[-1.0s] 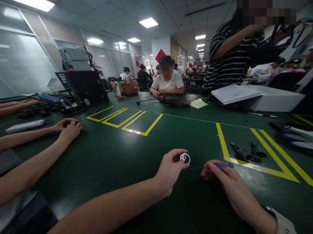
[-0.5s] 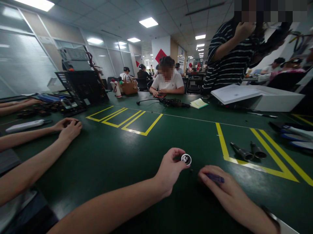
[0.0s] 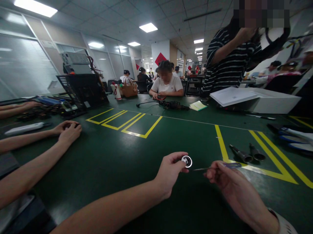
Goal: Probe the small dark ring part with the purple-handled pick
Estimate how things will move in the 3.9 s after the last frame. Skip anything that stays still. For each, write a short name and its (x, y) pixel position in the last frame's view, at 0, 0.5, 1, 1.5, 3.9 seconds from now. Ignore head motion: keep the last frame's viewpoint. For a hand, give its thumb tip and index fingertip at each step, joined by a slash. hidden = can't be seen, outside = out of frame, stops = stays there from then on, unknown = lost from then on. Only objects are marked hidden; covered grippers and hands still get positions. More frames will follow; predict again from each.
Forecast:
purple-handled pick: (223, 166) (226, 188) (223, 203) (222, 205) (278, 170)
dark metal socket with shank: (186, 162) (189, 168) (189, 170) (189, 170) (242, 180)
left hand: (186, 163)/(189, 154) (190, 168)/(194, 158) (190, 167)/(195, 163) (190, 168)/(196, 163) (241, 189)/(238, 172)
right hand: (216, 161)/(211, 167) (211, 183)/(202, 179) (208, 196)/(199, 186) (207, 202)/(196, 190) (249, 162)/(243, 154)

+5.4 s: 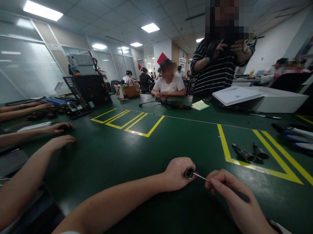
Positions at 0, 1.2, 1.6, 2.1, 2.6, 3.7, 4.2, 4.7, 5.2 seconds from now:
purple-handled pick: (226, 188) (223, 183) (222, 193) (224, 189) (220, 183) (221, 191) (221, 182) (221, 186) (218, 192)
right hand: (213, 180)/(211, 190) (212, 174)/(210, 185) (209, 187)/(207, 193) (212, 181)/(209, 188) (212, 174)/(210, 183) (208, 183)/(207, 192) (212, 174)/(209, 184) (211, 176)/(210, 187) (206, 185)/(206, 191)

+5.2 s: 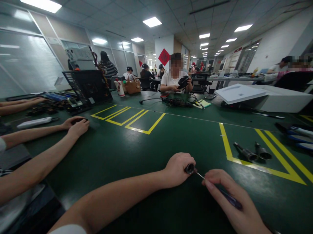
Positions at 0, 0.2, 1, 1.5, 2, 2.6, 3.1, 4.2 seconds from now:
purple-handled pick: (221, 191) (222, 184) (223, 182) (223, 184) (224, 187) (220, 186) (220, 184) (219, 181)
right hand: (208, 184)/(208, 190) (211, 178)/(209, 186) (211, 174)/(208, 184) (214, 177)/(208, 182) (213, 179)/(209, 186) (208, 178)/(203, 183) (209, 175)/(204, 181) (210, 173)/(205, 180)

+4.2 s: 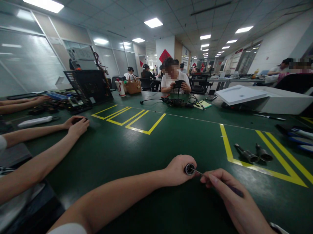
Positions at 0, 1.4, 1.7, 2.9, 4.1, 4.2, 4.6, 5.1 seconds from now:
purple-handled pick: (220, 183) (222, 182) (223, 190) (218, 189) (236, 179) (283, 152) (268, 155) (252, 159)
dark metal socket with shank: (189, 170) (189, 170) (187, 166) (185, 164) (210, 163) (250, 140) (258, 148) (267, 158)
left hand: (199, 177)/(194, 173) (202, 180)/(194, 174) (199, 170)/(192, 169) (201, 172)/(192, 169) (198, 181)/(201, 151) (199, 182)/(203, 154) (200, 182)/(206, 159) (201, 184)/(208, 164)
right hand: (211, 174)/(206, 181) (214, 172)/(209, 179) (211, 181)/(206, 183) (207, 186)/(203, 187) (223, 177)/(221, 174) (257, 149)/(269, 146) unknown

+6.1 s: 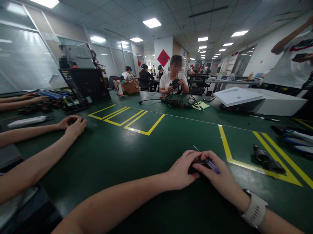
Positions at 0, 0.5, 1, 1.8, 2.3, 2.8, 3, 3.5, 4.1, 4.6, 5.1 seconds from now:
purple-handled pick: (208, 162) (207, 164) (216, 161) (234, 166) (227, 169) (242, 163) (241, 162) (230, 173) (223, 177) (230, 164) (221, 187)
dark metal socket with shank: (196, 164) (195, 164) (202, 172) (197, 164) (200, 167) (198, 166) (199, 169) (196, 159) (196, 159) (193, 159) (193, 161)
left hand: (200, 177)/(205, 156) (200, 174)/(206, 159) (199, 186)/(212, 175) (197, 174)/(199, 159) (200, 175)/(201, 158) (196, 176)/(207, 169) (195, 181)/(209, 180) (195, 165)/(196, 151) (194, 165)/(194, 152) (192, 163)/(193, 152) (195, 165)/(194, 155)
right hand: (196, 164)/(202, 163) (197, 164)/(199, 162) (206, 160)/(207, 157) (223, 166)/(226, 175) (214, 175)/(218, 182) (226, 164)/(227, 173) (228, 164)/(228, 172) (218, 177)/(219, 182) (212, 182)/(214, 184) (218, 163)/(214, 168) (211, 183)/(201, 179)

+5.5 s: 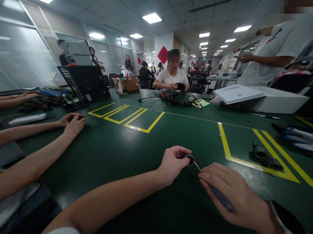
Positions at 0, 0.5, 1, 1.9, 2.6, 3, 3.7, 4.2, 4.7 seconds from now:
purple-handled pick: (215, 190) (215, 190) (219, 162) (213, 168) (218, 182) (216, 188) (216, 168) (213, 169) (212, 171)
dark metal socket with shank: (189, 159) (188, 159) (187, 157) (188, 157) (190, 158) (189, 160) (187, 163) (187, 166) (186, 165)
left hand: (193, 160)/(192, 153) (191, 160)/(191, 153) (188, 159)/(189, 151) (189, 161)/(190, 151) (192, 162)/(191, 153) (191, 161)/(190, 154) (189, 162)/(189, 155) (191, 167)/(190, 159) (190, 167)/(190, 160)
right hand: (207, 185)/(196, 182) (207, 183)/(199, 185) (205, 161)/(205, 170) (200, 168)/(203, 178) (205, 178)/(199, 177) (204, 184)/(196, 180) (204, 166)/(204, 176) (201, 167)/(200, 176) (200, 169)/(199, 178)

